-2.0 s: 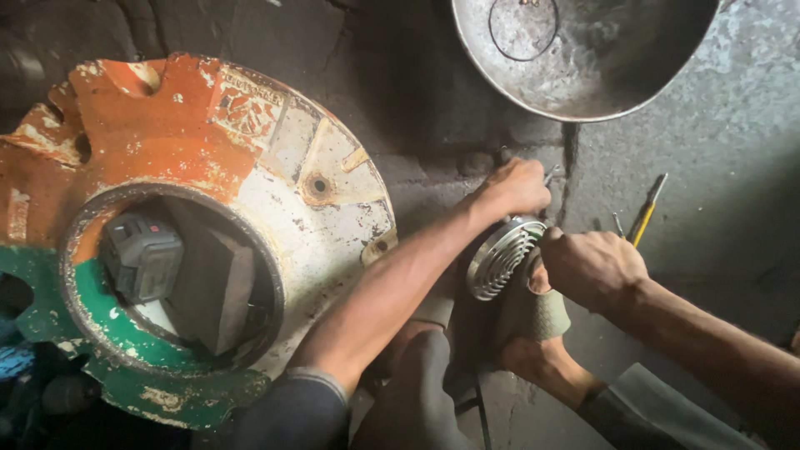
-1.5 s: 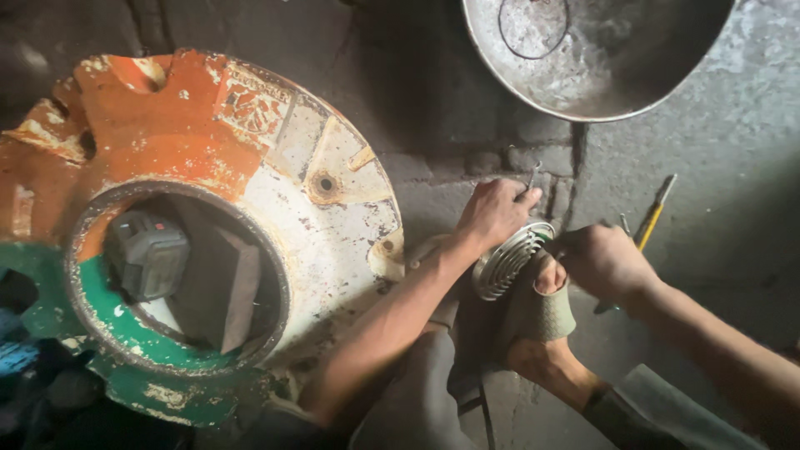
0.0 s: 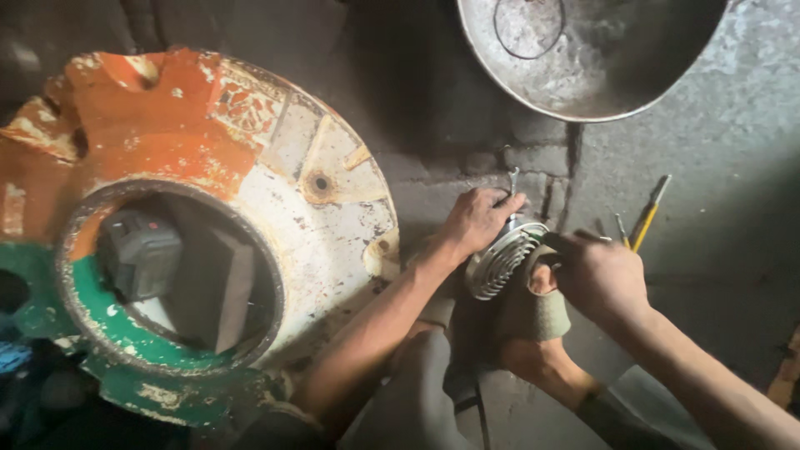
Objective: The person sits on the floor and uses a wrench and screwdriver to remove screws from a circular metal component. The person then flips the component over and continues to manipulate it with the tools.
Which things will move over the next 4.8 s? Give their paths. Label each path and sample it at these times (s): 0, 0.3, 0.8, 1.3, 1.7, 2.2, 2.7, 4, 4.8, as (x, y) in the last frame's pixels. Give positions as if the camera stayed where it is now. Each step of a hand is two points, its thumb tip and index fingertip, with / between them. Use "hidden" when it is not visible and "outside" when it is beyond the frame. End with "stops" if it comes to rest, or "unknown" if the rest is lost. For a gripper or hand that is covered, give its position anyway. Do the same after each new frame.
small silver wrench: (514, 188) (507, 194) (495, 207) hidden hidden hidden (536, 186) (495, 200) (491, 195)
green screwdriver: (542, 240) (543, 242) (545, 243) (549, 248) (558, 258) (551, 246) (548, 246) hidden (547, 248)
left hand: (518, 200)/(511, 202) (517, 202)/(499, 203) (513, 207)/(503, 214) (512, 213)/(506, 218) (522, 209)/(508, 223) (525, 203)/(506, 208) (533, 203)/(512, 201) (516, 210)/(503, 210) (512, 209)/(496, 213)
right hand: (555, 264)/(552, 237) (555, 263)/(550, 253) (561, 264)/(559, 238) (556, 262)/(549, 243) (560, 258)/(548, 253) (556, 246)/(554, 249) (552, 259)/(544, 246) (557, 251)/(554, 235) (554, 246)/(548, 257)

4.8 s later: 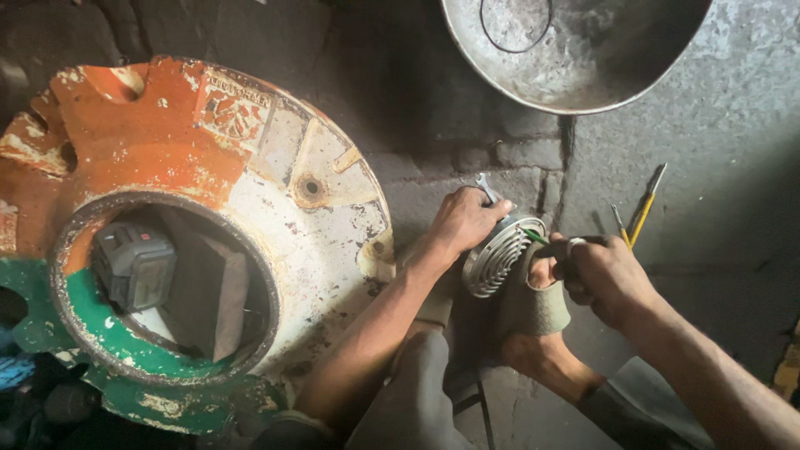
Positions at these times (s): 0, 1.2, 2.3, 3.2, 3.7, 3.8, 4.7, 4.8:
small silver wrench: (488, 191) (473, 192) (476, 108) (496, 209) (490, 210) (489, 212) (447, 213) (459, 218)
green screwdriver: (545, 243) (540, 244) (559, 244) (569, 237) (537, 215) (542, 213) (550, 240) (547, 245)
left hand: (508, 204)/(493, 209) (488, 196)/(494, 204) (489, 111)/(511, 114) (516, 237)/(501, 219) (502, 245)/(506, 222) (504, 246)/(508, 223) (450, 218)/(459, 209) (447, 217)/(466, 219)
right hand: (552, 239)/(547, 251) (556, 252)/(544, 256) (573, 257)/(563, 261) (542, 251)/(542, 246) (521, 227)/(533, 225) (524, 231)/(534, 227) (534, 246)/(523, 243) (532, 254)/(524, 246)

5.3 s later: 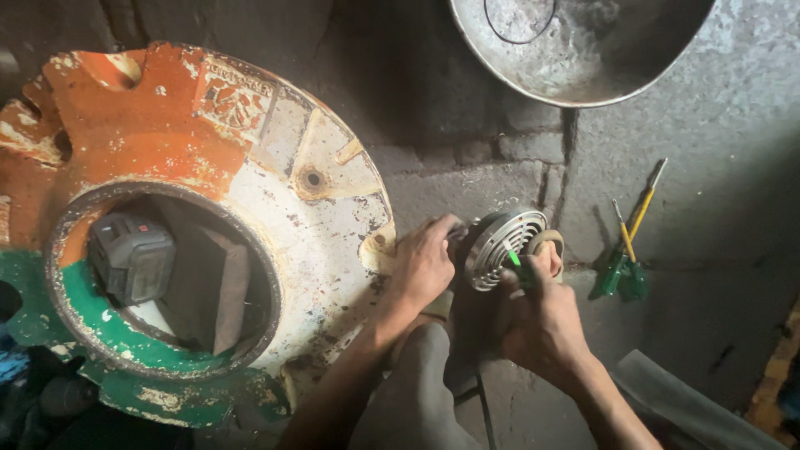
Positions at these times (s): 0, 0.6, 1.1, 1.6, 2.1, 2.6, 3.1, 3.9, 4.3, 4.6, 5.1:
green screwdriver: (520, 267) (513, 260) (508, 253) (504, 252) (522, 253) (515, 255) (519, 265) (516, 257) (515, 255) (514, 261) (528, 261)
left hand: (448, 238)/(457, 223) (460, 247)/(480, 222) (465, 233)/(474, 227) (468, 241)/(473, 233) (475, 234)/(480, 232) (474, 235)/(480, 233) (473, 235)/(477, 232) (472, 237)/(473, 234) stops
right hand: (505, 282)/(513, 271) (521, 272)/(515, 259) (520, 270)/(510, 259) (509, 258)/(515, 268) (521, 270)/(523, 257) (531, 264)/(528, 257) (523, 281)/(528, 255) (537, 254)/(534, 252) (535, 262)/(538, 249) (536, 264)/(533, 257) (533, 270)/(533, 251)

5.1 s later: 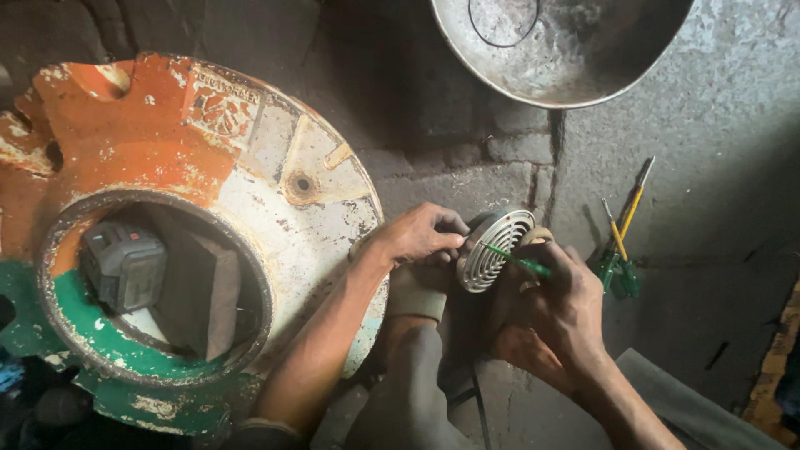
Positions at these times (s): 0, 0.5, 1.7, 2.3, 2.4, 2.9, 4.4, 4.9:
green screwdriver: (520, 261) (520, 262) (511, 261) (512, 231) (505, 227) (499, 227) (521, 215) (498, 224)
left hand: (463, 242)/(469, 238) (462, 238)/(467, 234) (454, 230)/(462, 223) stops
right hand: (525, 271)/(525, 251) (530, 281)/(527, 255) (538, 279)/(524, 261) (495, 270)/(498, 242) (485, 264)/(489, 239) (488, 269)/(485, 240) (497, 259)/(505, 239) (485, 267)/(488, 240)

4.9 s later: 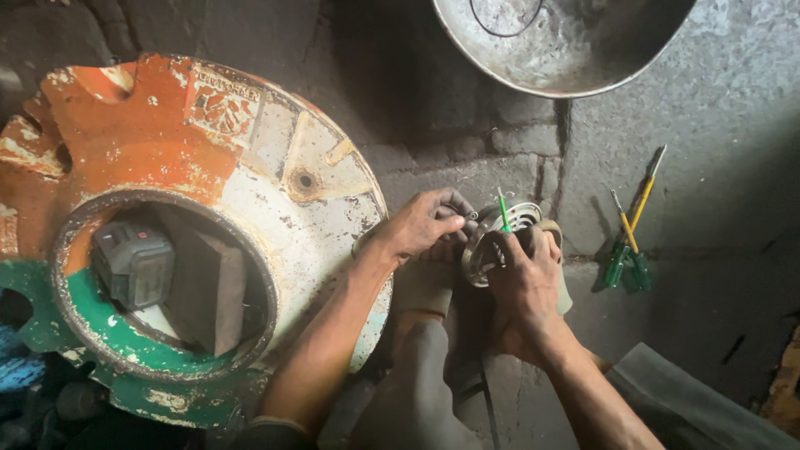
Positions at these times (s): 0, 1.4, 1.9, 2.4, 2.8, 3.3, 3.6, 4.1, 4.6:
round metal grille component: (499, 238) (498, 244) (498, 244) (498, 244) (498, 244) (498, 244) (498, 244) (502, 235) (514, 262)
small silver wrench: (462, 216) (550, 40) (497, 10) (506, 35) (515, 26) (507, 20) (482, 74) (468, 244) (479, 237)
green screwdriver: (505, 217) (679, 178) (658, 161) (662, 162) (665, 133) (686, 93) (687, 44) (623, 167) (634, 195)
left hand: (463, 222)/(470, 217) (528, 72)/(528, 42) (494, 24)/outside (511, 41)/(508, 16) (522, 38)/(517, 14) (508, 29)/(499, 7) (480, 86)/(481, 61) (479, 259)/(467, 221) (547, 243)/(539, 234)
right hand: (492, 261)/(494, 234) (659, 185)/(658, 179) (639, 180)/(644, 173) (634, 165)/(642, 163) (635, 174)/(643, 168) (660, 109)/(663, 107) (661, 88)/(650, 64) (617, 189)/(625, 162) (637, 220)/(640, 196)

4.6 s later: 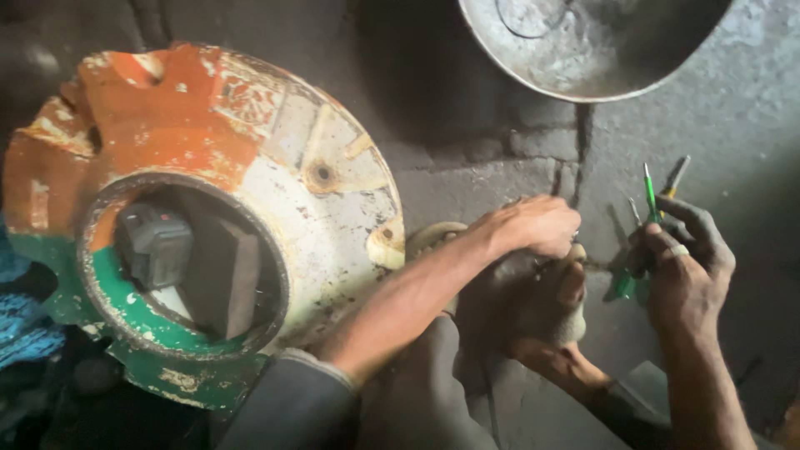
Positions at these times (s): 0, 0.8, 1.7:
small silver wrench: (491, 240) (508, 230) hidden
green screwdriver: (652, 205) (564, 266) (556, 264)
left hand: (559, 250)/(552, 240) (496, 233)/(512, 217) (509, 238)/(523, 229)
right hand: (654, 231)/(658, 206) (578, 284)/(571, 275) (567, 278)/(567, 265)

